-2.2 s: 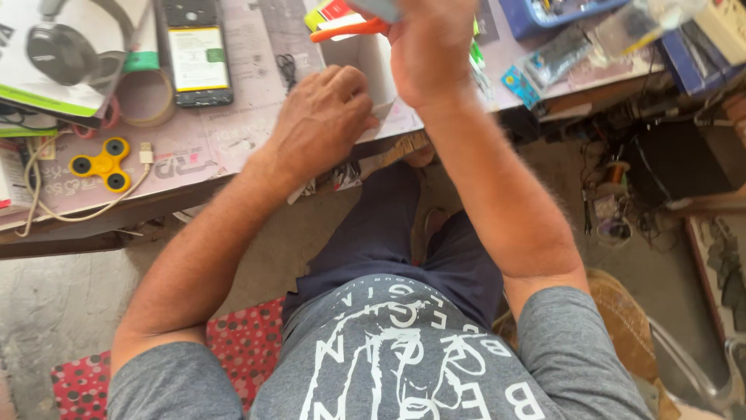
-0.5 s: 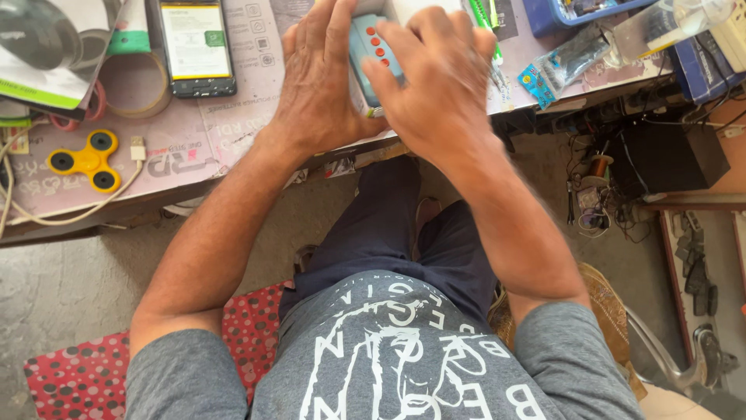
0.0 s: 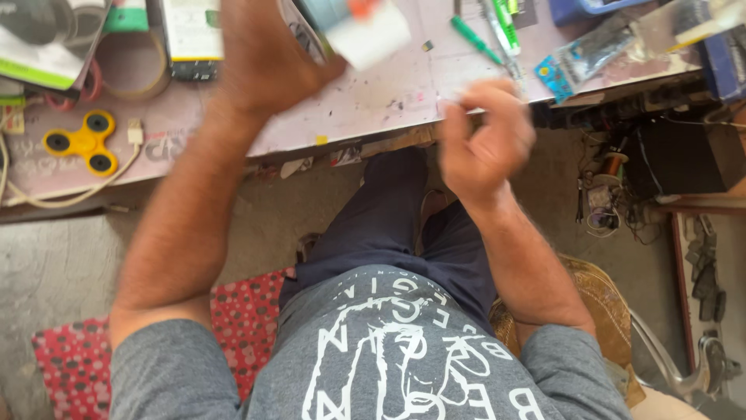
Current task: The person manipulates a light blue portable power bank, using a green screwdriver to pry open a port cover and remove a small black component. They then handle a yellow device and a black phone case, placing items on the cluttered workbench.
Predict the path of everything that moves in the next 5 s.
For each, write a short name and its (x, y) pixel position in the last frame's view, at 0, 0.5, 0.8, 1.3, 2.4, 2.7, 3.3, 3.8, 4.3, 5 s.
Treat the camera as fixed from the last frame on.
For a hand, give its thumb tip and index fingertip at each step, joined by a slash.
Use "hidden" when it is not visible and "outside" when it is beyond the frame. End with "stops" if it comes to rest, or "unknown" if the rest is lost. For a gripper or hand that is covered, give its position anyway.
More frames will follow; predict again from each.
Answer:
light blue device with orange buttons: (332, 9) (262, 8) (353, 49) (351, 50) (338, 37) (339, 41) (345, 45) hidden hidden hidden
white cardboard product box: (338, 23) (280, 19) (363, 57) (355, 59) (350, 67) (344, 63) (369, 55) (346, 32) (346, 49) (338, 86)
small black cable: hidden hidden (545, 46) (366, 90) (351, 90) (352, 92) hidden hidden hidden hidden
left hand: (337, 58)/outside (294, 61)/outside (364, 109)/(326, 3) (363, 116)/(328, 13) (357, 106)/(320, 7) (363, 105)/(316, 3) (360, 74)/(317, 17) (368, 79)/(312, 4) (379, 120)/(289, 17) (363, 133)/(304, 42)
right hand: (429, 100)/(453, 85) (375, 73)/(354, 49) (499, 51)/(508, 32) (377, 82)/(385, 65) (365, 84)/(357, 79) (376, 84)/(358, 85) (393, 67)/(420, 27) (343, 63)/(342, 8) (337, 86)/(341, 39) (354, 177)/(423, 74)

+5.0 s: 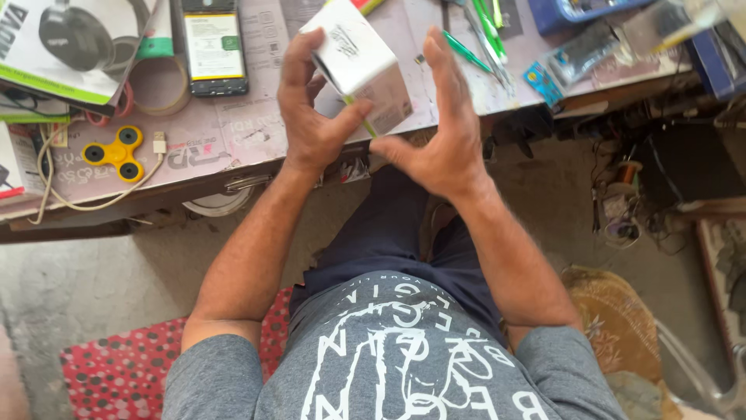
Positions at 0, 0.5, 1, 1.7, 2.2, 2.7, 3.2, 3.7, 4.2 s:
white cardboard product box: (356, 68) (456, 235) hidden hidden hidden hidden hidden hidden hidden
left hand: (378, 107)/(328, 32) (458, 222)/(456, 185) (433, 355)/(443, 322) (512, 177)/(513, 158) (494, 198)/(479, 193) (497, 161)/(489, 150) (427, 185)/(422, 181) (444, 201)/(430, 196) (527, 156)/(523, 155)
right hand: (372, 142)/(427, 47) (476, 260)/(510, 200) unknown

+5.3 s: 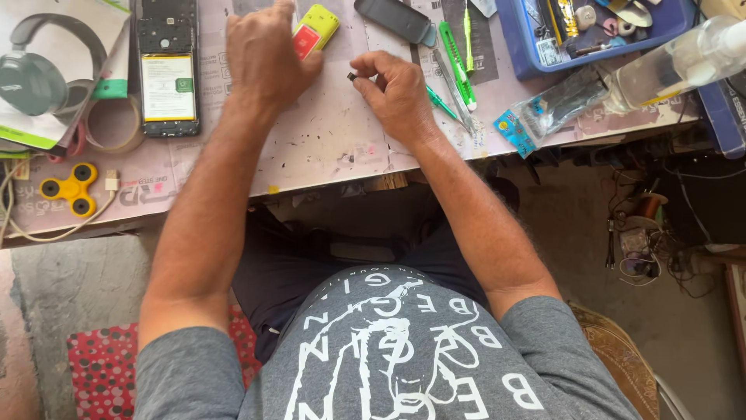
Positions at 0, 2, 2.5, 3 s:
small black memory card: (352, 76) (335, 100) stops
yellow phone with red battery: (311, 34) hidden hidden (301, 0)
right hand: (357, 81)/(355, 65) (352, 92)/(348, 84) (362, 119)/(361, 120) (352, 105)/(356, 96)

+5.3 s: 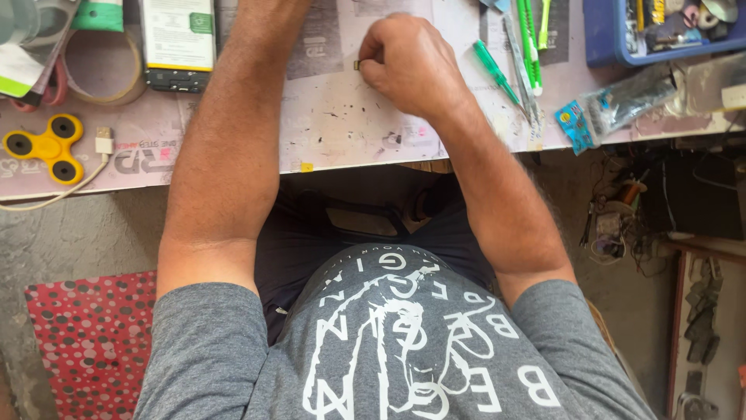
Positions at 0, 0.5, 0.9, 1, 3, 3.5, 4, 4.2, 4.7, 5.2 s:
small black memory card: (357, 64) (357, 64) (357, 64) (357, 64) (357, 64) (357, 64) (357, 64) (357, 64) (335, 90) (317, 111)
right hand: (367, 66)/(367, 60) (355, 63)/(349, 61) unknown

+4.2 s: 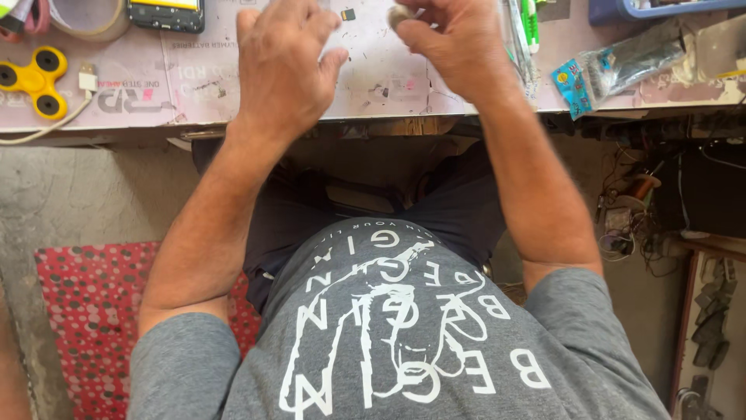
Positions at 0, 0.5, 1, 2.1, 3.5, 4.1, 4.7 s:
small black memory card: (347, 15) (338, 42) (329, 66) (316, 71) stops
small grayish eraser: (400, 16) (391, 9) (389, 18) hidden (400, 29) (384, 19) (372, 36)
left hand: (342, 54)/(336, 27) (339, 51)/(331, 49) (324, 71)/(325, 69) (306, 71)/(290, 82) (308, 60)/(293, 57) (298, 61)/(288, 59) (302, 57)/(293, 57)
right hand: (394, 22)/(394, 3) (394, 8)/(393, 11) (389, 9)/(391, 16) (386, 19)/(390, 19) (398, 6)/outside (378, 22)/(384, 4) (373, 41)/(374, 32)

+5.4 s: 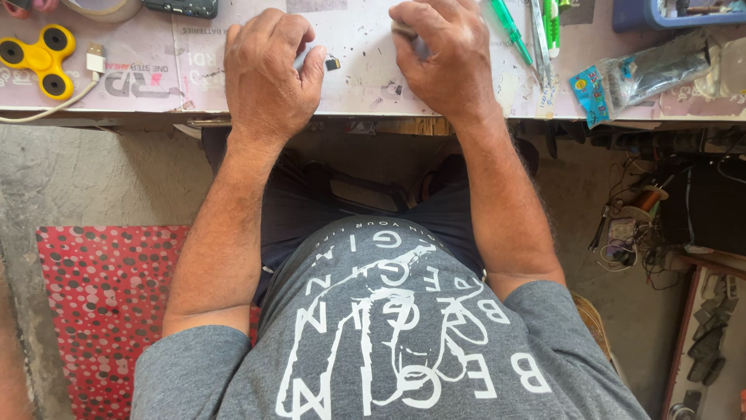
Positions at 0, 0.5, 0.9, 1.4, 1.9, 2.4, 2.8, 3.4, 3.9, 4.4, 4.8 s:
small black memory card: (332, 64) (332, 64) (332, 64) (327, 67) hidden hidden hidden hidden hidden outside hidden
left hand: (317, 51)/(309, 48) (313, 45)/(308, 47) (312, 43)/(310, 47) (298, 38)/(295, 35) (298, 33)/(294, 24) (301, 37)/(295, 32) (300, 41)/(294, 39) (301, 43)/(296, 40) stops

